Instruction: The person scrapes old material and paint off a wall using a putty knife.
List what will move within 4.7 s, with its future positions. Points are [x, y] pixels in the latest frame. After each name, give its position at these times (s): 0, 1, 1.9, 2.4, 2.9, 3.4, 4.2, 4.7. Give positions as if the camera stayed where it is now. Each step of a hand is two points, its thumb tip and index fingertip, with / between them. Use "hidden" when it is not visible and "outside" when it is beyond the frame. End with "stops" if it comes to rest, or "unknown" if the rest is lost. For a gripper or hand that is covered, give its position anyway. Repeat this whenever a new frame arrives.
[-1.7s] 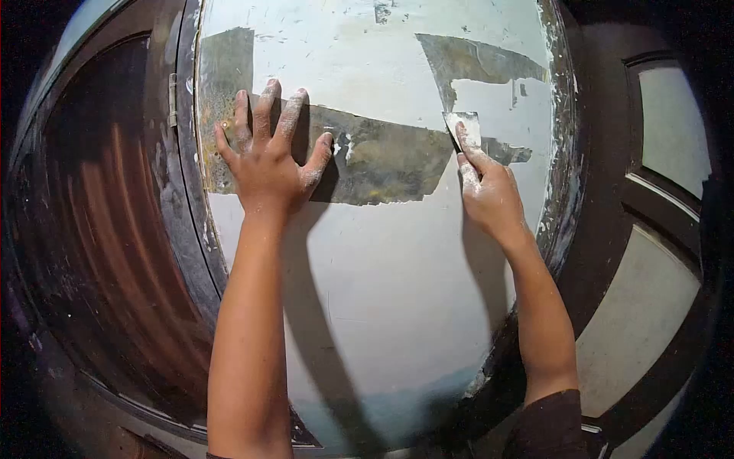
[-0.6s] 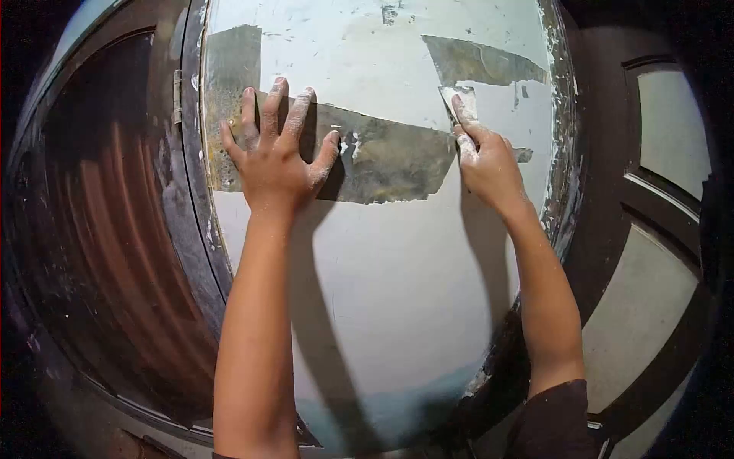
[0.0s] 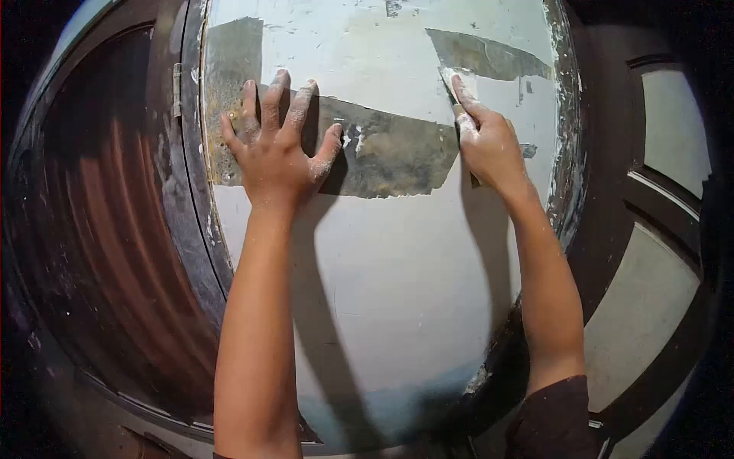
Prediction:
metal putty knife: [461, 93] [450, 61] [473, 143] [469, 120] [465, 106] [458, 77] [471, 148] [469, 132]
right hand: [459, 114]/[455, 107] [446, 77]/[442, 75] [469, 166]/[464, 143] [465, 140]/[460, 123] [460, 130]/[454, 116] [456, 96]/[449, 85] [462, 171]/[463, 143] [463, 159]/[461, 131]

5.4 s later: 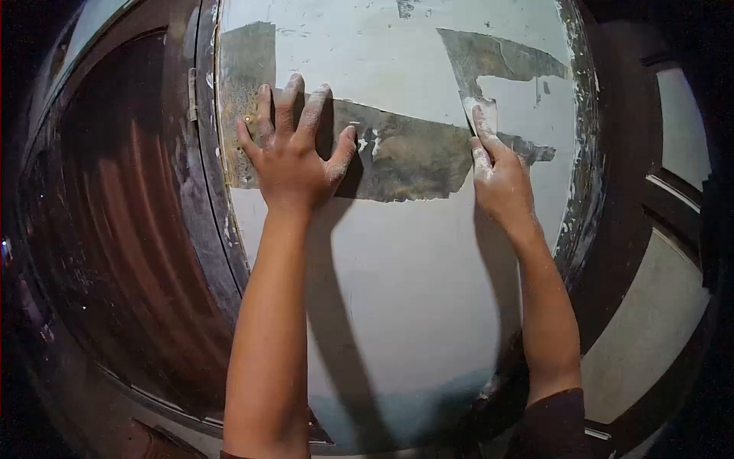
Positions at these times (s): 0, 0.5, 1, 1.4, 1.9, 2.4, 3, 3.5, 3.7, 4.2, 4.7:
metal putty knife: [483, 122] [480, 108] [473, 85] [471, 79] [462, 56] [446, 86] [427, 87] [423, 87] [442, 92] [431, 92] [434, 87]
right hand: [476, 145]/[476, 111] [476, 130]/[471, 106] [467, 104]/[461, 92] [467, 99]/[461, 89] [461, 78]/[456, 59] [449, 111]/[442, 82] [424, 111]/[419, 101] [422, 110]/[424, 102] [440, 130]/[438, 92] [451, 133]/[451, 97] [450, 142]/[444, 97]

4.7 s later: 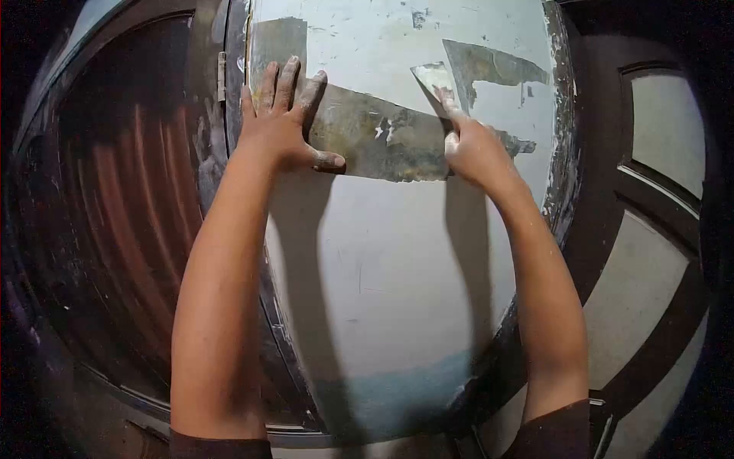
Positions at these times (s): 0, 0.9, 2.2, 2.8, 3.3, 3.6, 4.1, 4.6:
metal putty knife: [439, 88] [430, 104] [431, 112] [429, 65] [426, 65] [419, 77] [406, 61] [397, 58]
right hand: [452, 133]/[446, 97] [431, 136]/[433, 112] [433, 141]/[432, 112] [433, 92]/[431, 77] [432, 91]/[429, 76] [425, 104]/[424, 89] [415, 94]/[411, 73] [404, 85]/[401, 70]

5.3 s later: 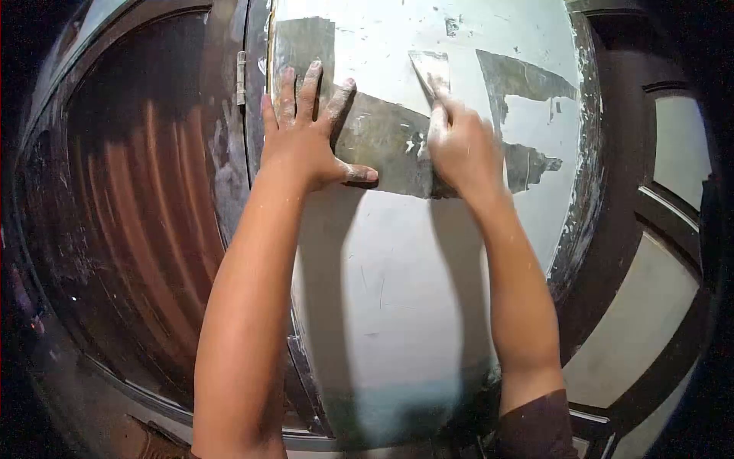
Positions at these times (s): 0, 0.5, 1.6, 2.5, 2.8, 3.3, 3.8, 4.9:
metal putty knife: [434, 77] [446, 66] [449, 123] [450, 122] [440, 100] [432, 116] [422, 93] [434, 87]
right hand: [440, 110]/[434, 89] [457, 100]/[451, 79] [451, 169]/[451, 138] [455, 166]/[452, 135] [444, 142]/[439, 110] [437, 157]/[433, 128] [430, 134]/[427, 104] [444, 121]/[438, 96]

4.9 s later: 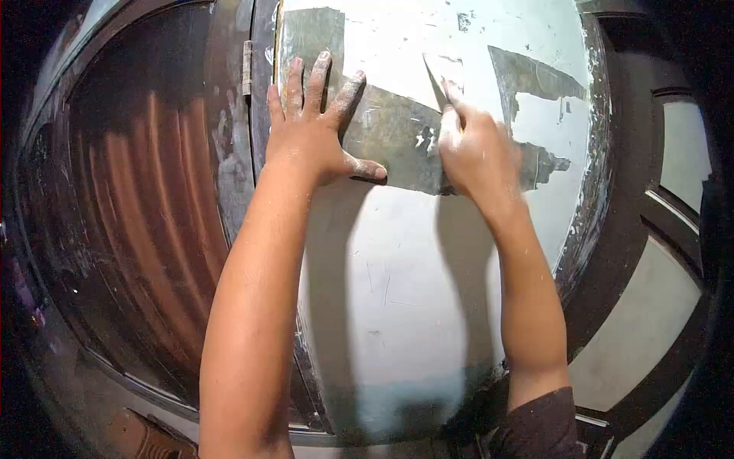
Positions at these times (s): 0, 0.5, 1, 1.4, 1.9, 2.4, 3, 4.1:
metal putty knife: [446, 81] [462, 63] [450, 37] [452, 58] [469, 88] [480, 98] [479, 120] [473, 105]
right hand: [455, 116]/[449, 91] [474, 98]/[467, 73] [460, 66]/[451, 48] [461, 90]/[455, 66] [475, 121]/[471, 92] [487, 137]/[481, 108] [481, 160]/[480, 130] [473, 148]/[473, 114]

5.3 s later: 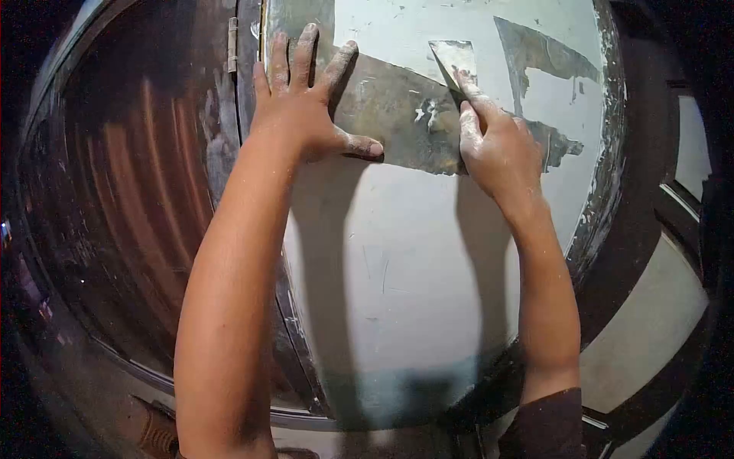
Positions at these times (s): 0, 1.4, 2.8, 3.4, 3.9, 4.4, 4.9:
metal putty knife: [458, 68] [433, 69] [499, 93] [495, 98] [489, 91] [493, 100] [477, 90]
left hand: [372, 156]/[350, 44] [376, 156]/[350, 45] [389, 148]/[382, 38] [386, 151]/[381, 36] [380, 144]/[377, 36] unknown
right hand: [472, 115]/[467, 85] [438, 112]/[436, 76] [511, 135]/[501, 105] [508, 145]/[496, 111] [504, 135]/[493, 104] [508, 145]/[496, 112] [501, 132]/[485, 99]

